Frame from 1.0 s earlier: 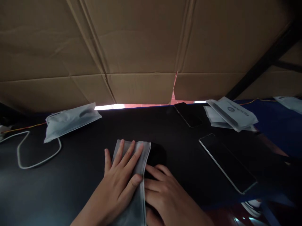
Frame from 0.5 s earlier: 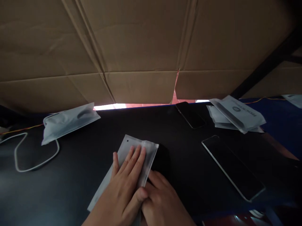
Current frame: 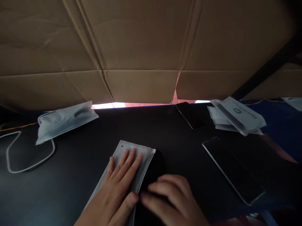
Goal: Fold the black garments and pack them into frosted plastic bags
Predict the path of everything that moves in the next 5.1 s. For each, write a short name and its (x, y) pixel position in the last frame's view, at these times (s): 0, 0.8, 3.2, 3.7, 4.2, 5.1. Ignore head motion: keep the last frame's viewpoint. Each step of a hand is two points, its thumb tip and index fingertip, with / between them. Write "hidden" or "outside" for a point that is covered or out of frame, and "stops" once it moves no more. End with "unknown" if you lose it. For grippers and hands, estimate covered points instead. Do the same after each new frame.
frosted plastic zip bag with barcode label: (124, 185) (124, 189) (49, 188) (49, 188) (77, 188) (134, 187)
black garment: (151, 176) (145, 186) hidden hidden hidden (137, 178)
right hand: outside/(142, 191) (152, 204)/(144, 181) (164, 182)/(162, 159) (164, 183)/(162, 158) (165, 182)/(162, 159) outside/(147, 225)

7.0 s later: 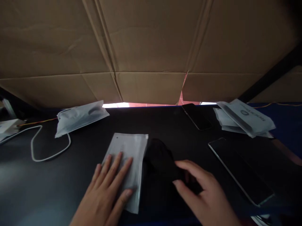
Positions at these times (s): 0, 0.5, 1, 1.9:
frosted plastic zip bag with barcode label: (123, 169) (85, 166) stops
black garment: (164, 168) (177, 172) (167, 188) (164, 181)
left hand: (123, 187)/(128, 163) (126, 185)/(135, 167) (135, 203)/(141, 180) (149, 200)/(158, 178)
right hand: (177, 176)/(170, 165) (199, 175)/(202, 170) unknown

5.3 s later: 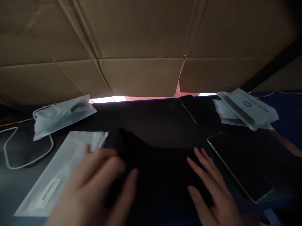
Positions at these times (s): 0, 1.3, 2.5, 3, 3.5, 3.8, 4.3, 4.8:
frosted plastic zip bag with barcode label: (64, 168) (64, 168) hidden (124, 171) (127, 172) (108, 174) (105, 164) (115, 164)
black garment: (156, 176) (143, 174) (162, 163) (162, 163) (162, 163) (162, 163) (151, 174) (152, 165)
right hand: (189, 182)/(186, 159) (208, 183)/(200, 167) (197, 189)/(187, 178) (138, 187)/(132, 192) (140, 191)/(141, 201) (136, 189)/(139, 197) (148, 194)/(143, 175) (143, 186)/(136, 179)

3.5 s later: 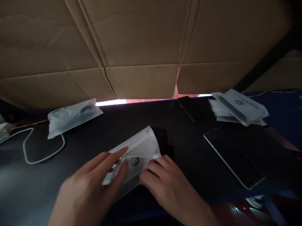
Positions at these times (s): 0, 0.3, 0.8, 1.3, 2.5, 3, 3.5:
frosted plastic zip bag with barcode label: (132, 162) (116, 163) (113, 156) (122, 154) (136, 163) (137, 163) (137, 166)
black garment: (161, 148) (161, 148) (153, 161) (153, 154) (139, 170) (137, 171) (145, 167)
left hand: (123, 165)/(125, 151) (96, 156)/(104, 128) (102, 152)/(117, 132) (130, 158)/(135, 135) (139, 180)/(144, 153) (140, 199)/(141, 157) (141, 182)/(146, 155)
right hand: (143, 180)/(144, 187) (140, 178)/(142, 184) (151, 182)/(146, 165) (146, 175)/(140, 167) (138, 208)/(131, 186) (135, 171)/(130, 151) (153, 186)/(148, 170)

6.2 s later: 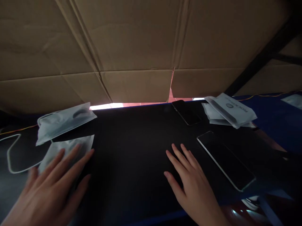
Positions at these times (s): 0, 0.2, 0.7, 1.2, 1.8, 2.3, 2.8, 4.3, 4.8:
frosted plastic zip bag with barcode label: hidden (63, 171) (63, 171) (116, 162) (136, 168) (132, 189) (142, 177) (65, 171) (65, 171)
black garment: (139, 172) (139, 172) (129, 168) (117, 163) (138, 165) (136, 188) (146, 174) hidden (150, 178)
right hand: (165, 172)/(165, 151) (166, 171)/(166, 151) (165, 171)/(165, 152) (167, 171)/(166, 152) (157, 197)/(152, 192) (163, 174)/(159, 175) (161, 186)/(157, 170) unknown

